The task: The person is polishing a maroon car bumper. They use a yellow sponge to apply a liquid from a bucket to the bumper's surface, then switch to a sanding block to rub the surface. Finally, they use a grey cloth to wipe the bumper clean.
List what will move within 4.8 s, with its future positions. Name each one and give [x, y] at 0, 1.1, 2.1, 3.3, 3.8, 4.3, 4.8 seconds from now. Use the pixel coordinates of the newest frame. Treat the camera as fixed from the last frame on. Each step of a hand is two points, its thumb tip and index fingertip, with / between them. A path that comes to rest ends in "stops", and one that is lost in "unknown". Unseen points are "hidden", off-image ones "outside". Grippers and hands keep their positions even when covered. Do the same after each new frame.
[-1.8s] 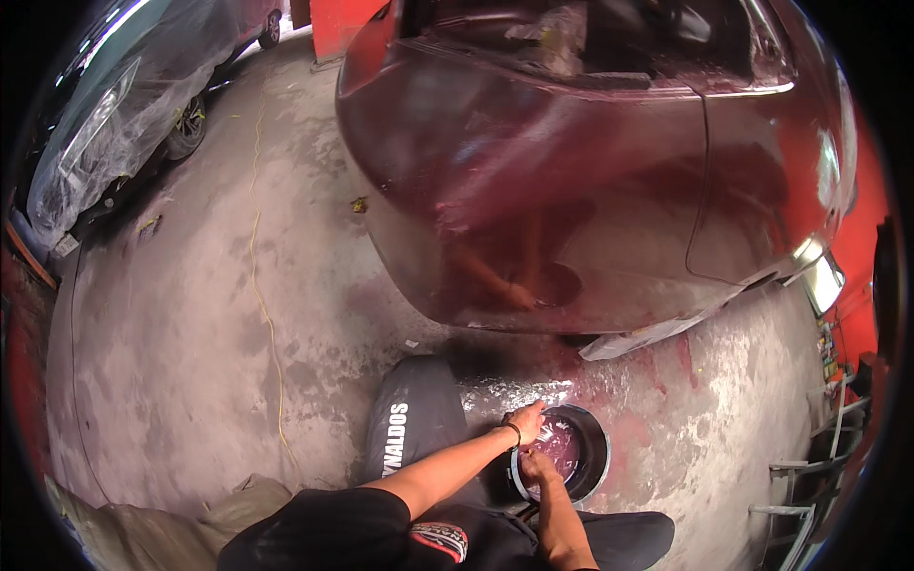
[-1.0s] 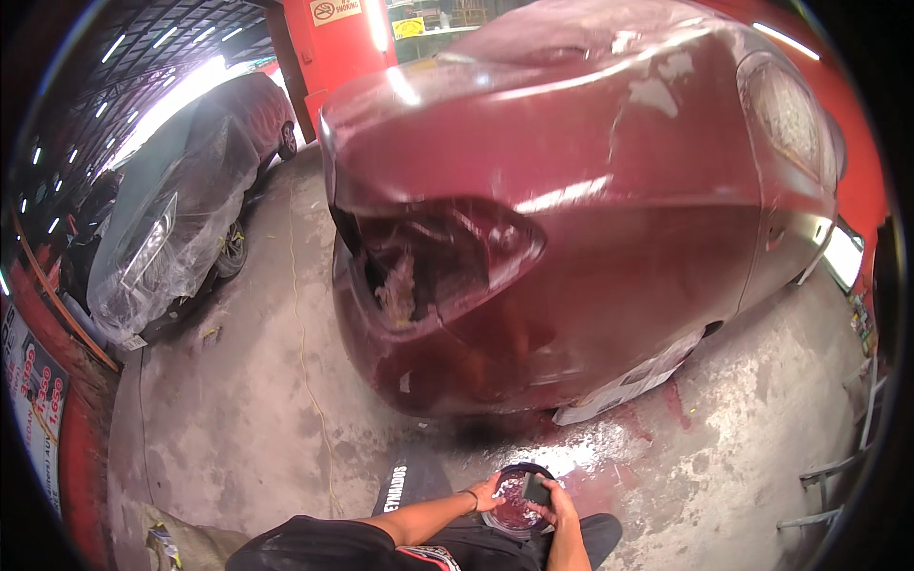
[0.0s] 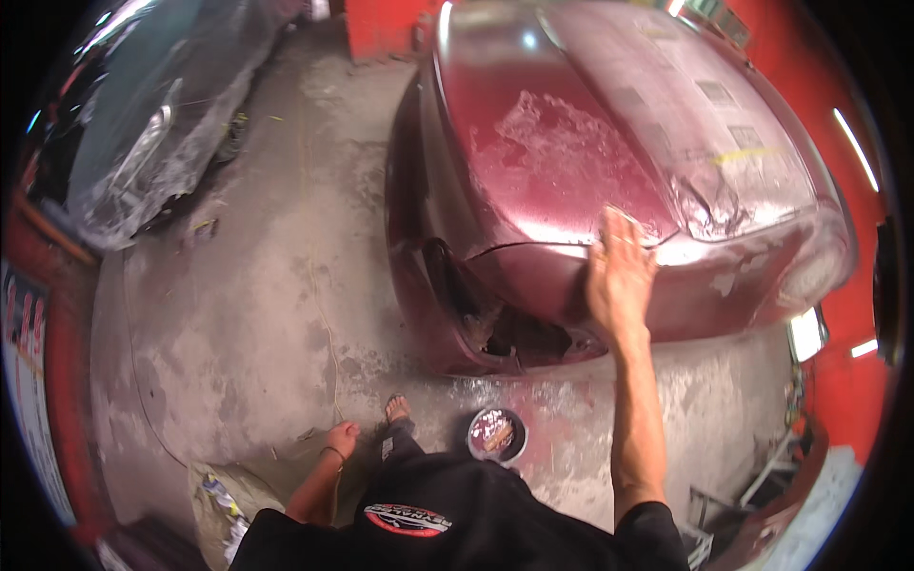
sanding block wrapped in dark sandpaper: [607, 236] [522, 205] [549, 119] [620, 177] [598, 193] [458, 81] [428, 72]
left hand: [358, 428]/[358, 426] [511, 163]/[544, 165] [553, 142]/[559, 122] [632, 193]/[635, 170] [602, 221]/[616, 191] [480, 92]/[474, 78] [441, 72]/[436, 61]
right hand: [585, 247]/[599, 213] [549, 179]/[526, 181] [685, 203]/[686, 219] [708, 209]/[696, 220] [705, 208]/[697, 216] stops

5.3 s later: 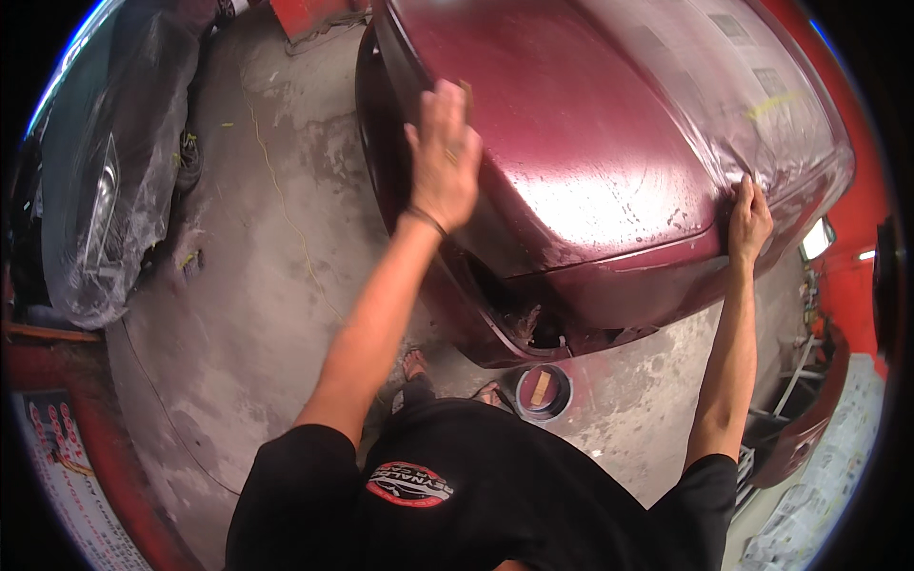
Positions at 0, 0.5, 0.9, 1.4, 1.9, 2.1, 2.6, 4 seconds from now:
sanding block wrapped in dark sandpaper: [451, 111] [580, 217] [447, 66] [529, 32] [642, 186] [504, 17] [536, 45] [525, 10]
left hand: [484, 144]/[463, 96] [593, 266]/[601, 212] [485, 82]/[470, 57] [547, 52]/[550, 39] [630, 205]/[659, 190] [534, 42]/[534, 33] [547, 67]/[557, 46] [561, 32]/[561, 14]
right hand: [745, 177]/[738, 182] [740, 175]/[734, 180] [739, 173]/[732, 183] [745, 208]/[742, 219] [744, 211]/[743, 222] [738, 195]/[740, 205] [797, 327]/[808, 274] [847, 282]/[839, 247]

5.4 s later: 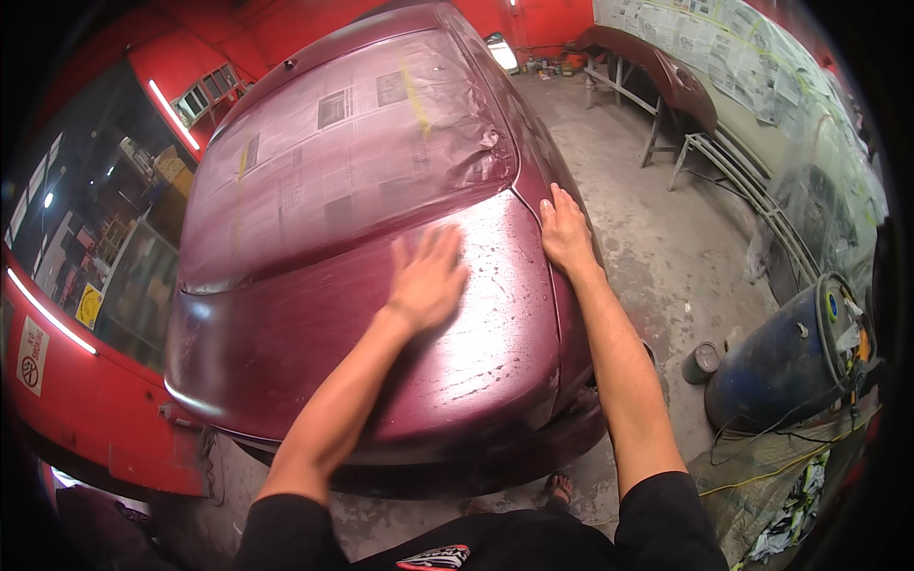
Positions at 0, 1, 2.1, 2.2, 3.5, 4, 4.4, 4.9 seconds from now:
sanding block wrapped in dark sandpaper: [436, 253] [429, 339] [375, 402] [352, 409] [238, 416] [357, 400] [360, 404] [358, 386]
left hand: [456, 262]/[447, 227] [447, 352]/[439, 312] [385, 420]/[360, 385] [381, 422]/[359, 386] [242, 412]/[238, 392] [381, 407]/[363, 374] [392, 409]/[368, 381] [312, 392]/[352, 384]
right hand: [545, 203]/[557, 184] [548, 202]/[562, 184] [552, 181]/[584, 164] [556, 180]/[587, 163] [546, 179]/[576, 159] unknown

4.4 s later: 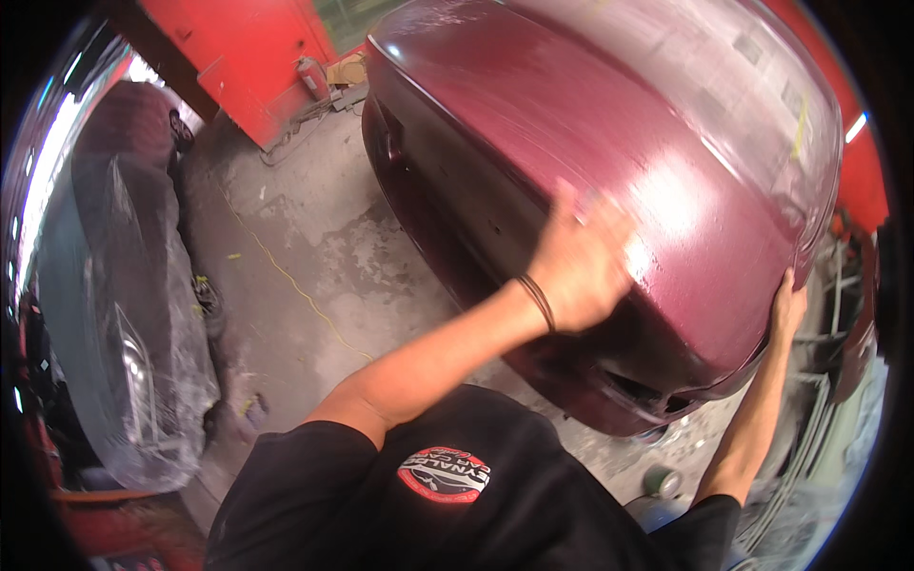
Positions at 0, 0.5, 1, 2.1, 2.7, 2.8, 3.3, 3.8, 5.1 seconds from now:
sanding block wrapped in dark sandpaper: [600, 226] [675, 230] [687, 326] [735, 312] [722, 270] [710, 260] [714, 277] [703, 334] [558, 60]
left hand: [622, 260]/[627, 221] [667, 193]/[673, 223] [500, 79]/[487, 55] [710, 307]/[742, 283] [694, 266]/[683, 207] [687, 262]/[683, 202] [691, 259]/[688, 249] [480, 52]/[464, 50] [496, 71]/[481, 54]
right hand: [789, 268]/[801, 277] [704, 217]/[671, 184] [675, 371]/[671, 316] [774, 297]/[754, 264] [738, 286]/[724, 257] [741, 275]/[722, 246] [730, 263]/[713, 232] [691, 348]/[691, 315] [564, 72]/[549, 63]

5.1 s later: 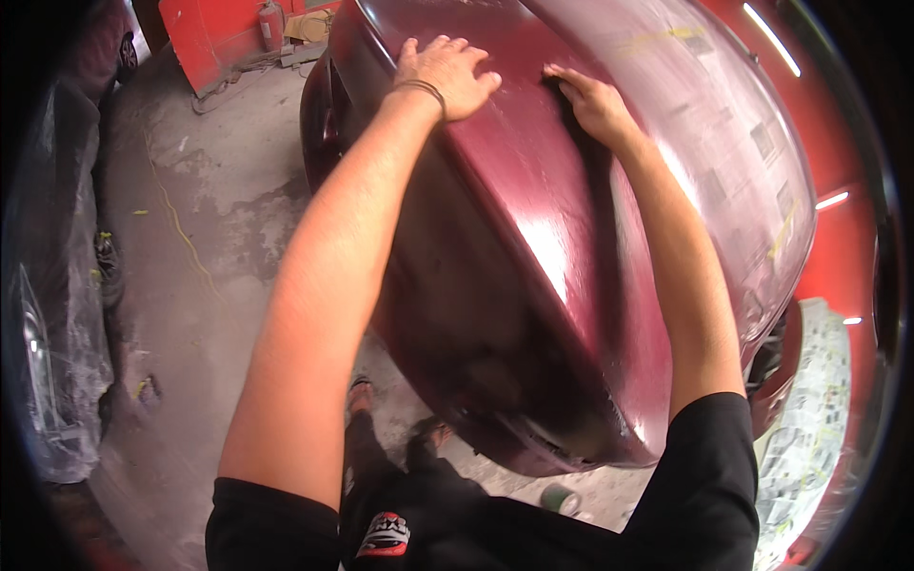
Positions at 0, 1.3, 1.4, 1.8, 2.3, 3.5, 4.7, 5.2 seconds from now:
sanding block wrapped in dark sandpaper: [568, 89] [595, 218] [547, 115] [659, 383] [560, 299] [543, 535] [475, 489] [480, 495]
round dark plastic bucket: [551, 454] [551, 454] [551, 454] [551, 454] [551, 454] [551, 454] [543, 442] [510, 456]
left hand: [496, 78]/[482, 52] [469, 65]/[462, 59] [485, 67]/[479, 61] [470, 63]/[462, 47] [462, 65]/[458, 43] [626, 507]/[636, 503] [510, 443]/[513, 441] [487, 458]/[478, 454]
right hand: [571, 104]/[557, 88] [605, 229]/[579, 212] [557, 120]/[530, 106] [650, 394]/[641, 373] [529, 328]/[517, 286] [552, 535]/[550, 526] [477, 493]/[471, 491] [483, 499]/[476, 497]

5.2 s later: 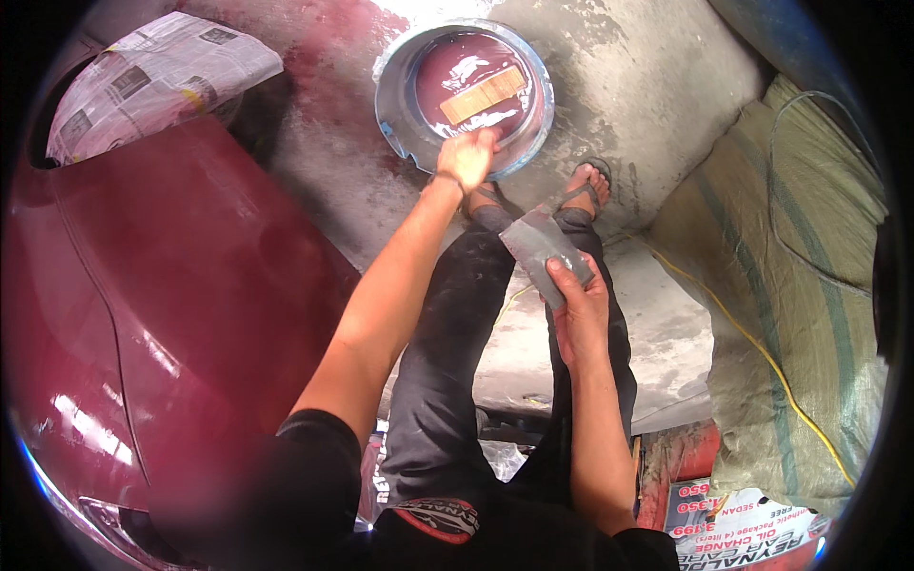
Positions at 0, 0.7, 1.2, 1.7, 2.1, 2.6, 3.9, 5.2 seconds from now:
sanding block wrapped in dark sandpaper: [547, 256] [519, 265] [564, 281] [476, 162] [444, 202] [369, 165] hidden [184, 524]
grey cloth: hidden [485, 100] [454, 150] [518, 167] [497, 251] [572, 251] hidden [210, 495]
left hand: [491, 137]/[497, 137] [495, 120]/[451, 106] [452, 160]/[459, 153] [498, 283]/[507, 235] [384, 190]/[408, 190] [332, 153]/[356, 151] unknown
right hand: [554, 263]/[558, 251] [521, 273]/[531, 257] [571, 292]/[575, 269] [539, 140]/[517, 120] [563, 178]/[487, 138] [703, 269]/[623, 189] unknown

